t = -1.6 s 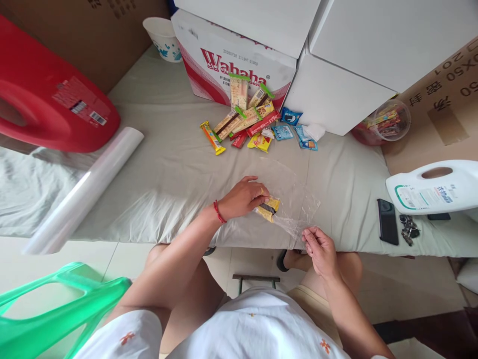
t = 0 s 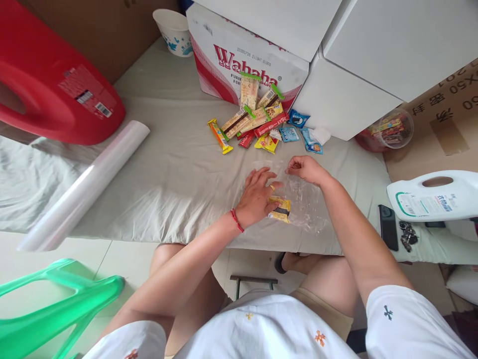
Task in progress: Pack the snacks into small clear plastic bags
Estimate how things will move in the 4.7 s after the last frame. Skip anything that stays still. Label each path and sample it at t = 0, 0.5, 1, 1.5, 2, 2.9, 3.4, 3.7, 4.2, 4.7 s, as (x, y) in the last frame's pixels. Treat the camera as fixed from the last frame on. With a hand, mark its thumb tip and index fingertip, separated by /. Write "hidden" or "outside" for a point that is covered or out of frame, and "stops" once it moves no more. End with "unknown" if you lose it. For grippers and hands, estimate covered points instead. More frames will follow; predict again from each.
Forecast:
clear plastic bag: (294, 202) (286, 207) (280, 205) (276, 207) (281, 207) (278, 203) (281, 206) (290, 210) stops
left hand: (279, 203)/(281, 189) (272, 197)/(267, 168) (253, 195)/(259, 172) (242, 176)/(238, 163) (245, 204)/(246, 202) (274, 205)/(279, 205) (275, 214)/(282, 204) (277, 217)/(283, 207) (280, 218)/(284, 208) (281, 219)/(286, 209)
right hand: (282, 171)/(289, 171) (274, 222)/(269, 227) (281, 222)/(275, 232) (279, 221)/(274, 233) (281, 234)/(273, 239) (277, 194)/(275, 190) (274, 190)/(275, 190) (305, 187)/(306, 187) (322, 193)/(318, 195) (309, 201)/(309, 202)

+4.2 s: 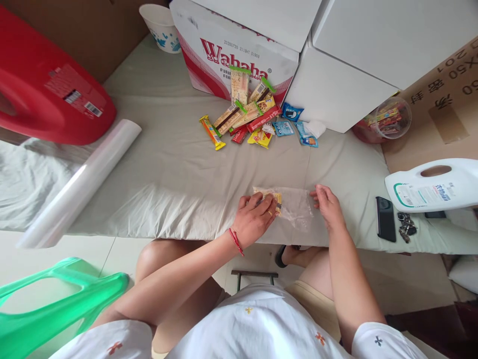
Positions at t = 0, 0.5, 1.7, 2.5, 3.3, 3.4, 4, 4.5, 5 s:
yellow snack packet with dark stripe: (272, 202) (274, 202) (275, 203) (274, 200) (272, 201) (269, 201) (268, 195) (269, 197) (266, 191)
clear plastic bag: (288, 204) (287, 205) (287, 203) (286, 199) (272, 196) (267, 198) (269, 196) (270, 198) (268, 192)
left hand: (274, 212)/(278, 202) (275, 213)/(280, 203) (273, 210)/(277, 200) (271, 215)/(284, 206) (266, 211)/(273, 213) (257, 206)/(266, 208) (261, 189)/(258, 192) (251, 192)/(255, 190) (252, 188)/(257, 185)
right hand: (316, 186)/(314, 189) (303, 195)/(305, 196) (307, 210)/(308, 214) (300, 197)/(306, 198) (265, 194)/(265, 198) (264, 197)/(262, 200) (258, 227)/(247, 217) (263, 226)/(260, 228) (265, 202)/(271, 197)

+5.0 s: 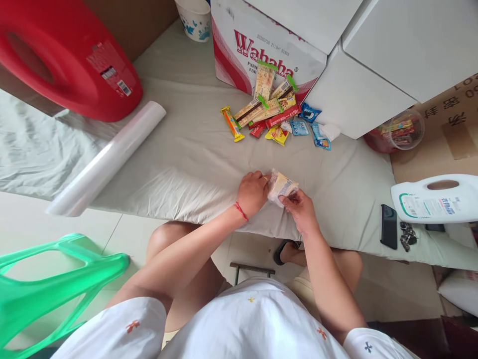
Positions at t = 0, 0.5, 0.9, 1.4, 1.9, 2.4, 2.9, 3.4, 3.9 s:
yellow snack packet with dark stripe: (280, 186) (287, 181) (291, 183) (303, 183) (294, 183) (289, 181) (289, 183) (290, 184) (301, 200)
clear plastic bag: (282, 187) (288, 183) (290, 184) (301, 185) (292, 185) (288, 182) (288, 184) (288, 184) (297, 201)
left hand: (265, 182)/(270, 180) (291, 180)/(280, 186) (293, 181)/(282, 189) (296, 197)/(292, 188) (286, 172)/(279, 185) (283, 171)/(276, 184) (283, 173)/(276, 184) (282, 176)/(283, 175) (298, 209)/(300, 196)
right hand: (279, 196)/(283, 193) (291, 189)/(292, 187) (285, 193)/(287, 190) (297, 198)/(296, 199) (289, 198)/(287, 196) (302, 177)/(290, 188) (304, 177)/(285, 186) (305, 179)/(290, 190) (319, 193)/(299, 188)

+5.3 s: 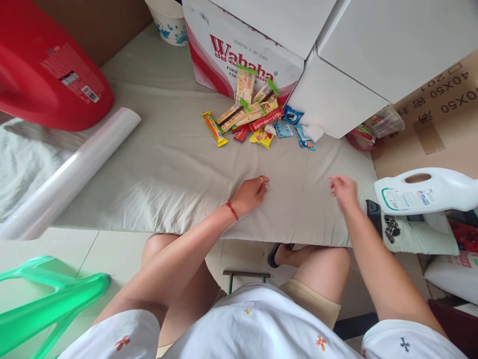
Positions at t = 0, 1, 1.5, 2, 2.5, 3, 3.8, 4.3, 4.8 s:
clear plastic bag: (314, 132) (312, 131) (308, 124) (318, 118) (251, 157) (255, 156) (253, 159) (252, 157) (249, 158)
left hand: (266, 186)/(270, 184) (244, 186)/(250, 190) (247, 188)/(255, 191) (253, 179)/(258, 182) (256, 166)/(249, 170) (255, 164)/(252, 169) (256, 167)/(253, 171) (247, 154)/(240, 158) (234, 151)/(235, 157)
right hand: (331, 172)/(323, 179) (314, 136)/(320, 133) (315, 120)/(316, 126) (312, 123)/(315, 136) (261, 162)/(264, 164) (257, 171)/(254, 170) (255, 170)/(256, 170) (266, 165)/(267, 166) (270, 160)/(274, 164)

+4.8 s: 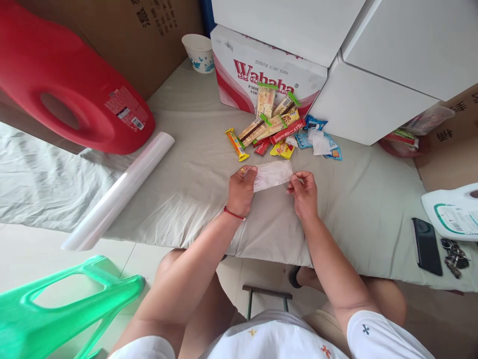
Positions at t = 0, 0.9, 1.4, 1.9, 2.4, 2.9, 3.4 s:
clear plastic bag: (273, 176) (286, 183) (280, 182) (287, 184) (282, 191) (277, 187) (277, 180)
left hand: (257, 166)/(257, 172) (295, 198)/(292, 196) (274, 175)/(267, 180) (276, 173)/(271, 176) (269, 167)/(269, 167) (259, 163)/(258, 167) (232, 154)/(234, 162)
right hand: (293, 175)/(297, 177) (290, 176)/(292, 182) (295, 176)/(298, 183) (300, 172)/(290, 175) (285, 180)/(284, 182) (295, 175)/(289, 180) (309, 169)/(304, 177)

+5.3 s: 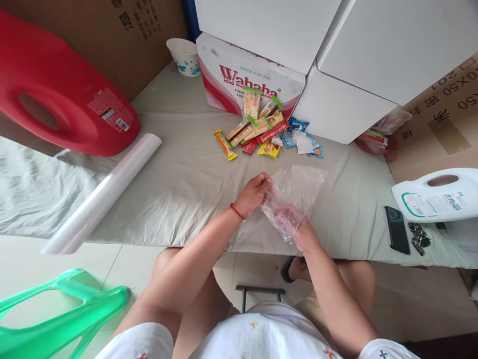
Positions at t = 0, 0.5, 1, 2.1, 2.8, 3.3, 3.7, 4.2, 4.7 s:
clear plastic bag: (294, 199) (286, 187) (295, 184) (301, 183) (297, 189) (294, 192) (293, 195) (296, 206) (289, 206)
left hand: (278, 178)/(270, 186) (272, 171)/(270, 178) (272, 185)/(266, 178) (294, 200)/(287, 202) (284, 184)/(276, 191) (285, 188)/(273, 197) (276, 180)/(263, 190) (274, 185)/(258, 192) (266, 168)/(260, 170)

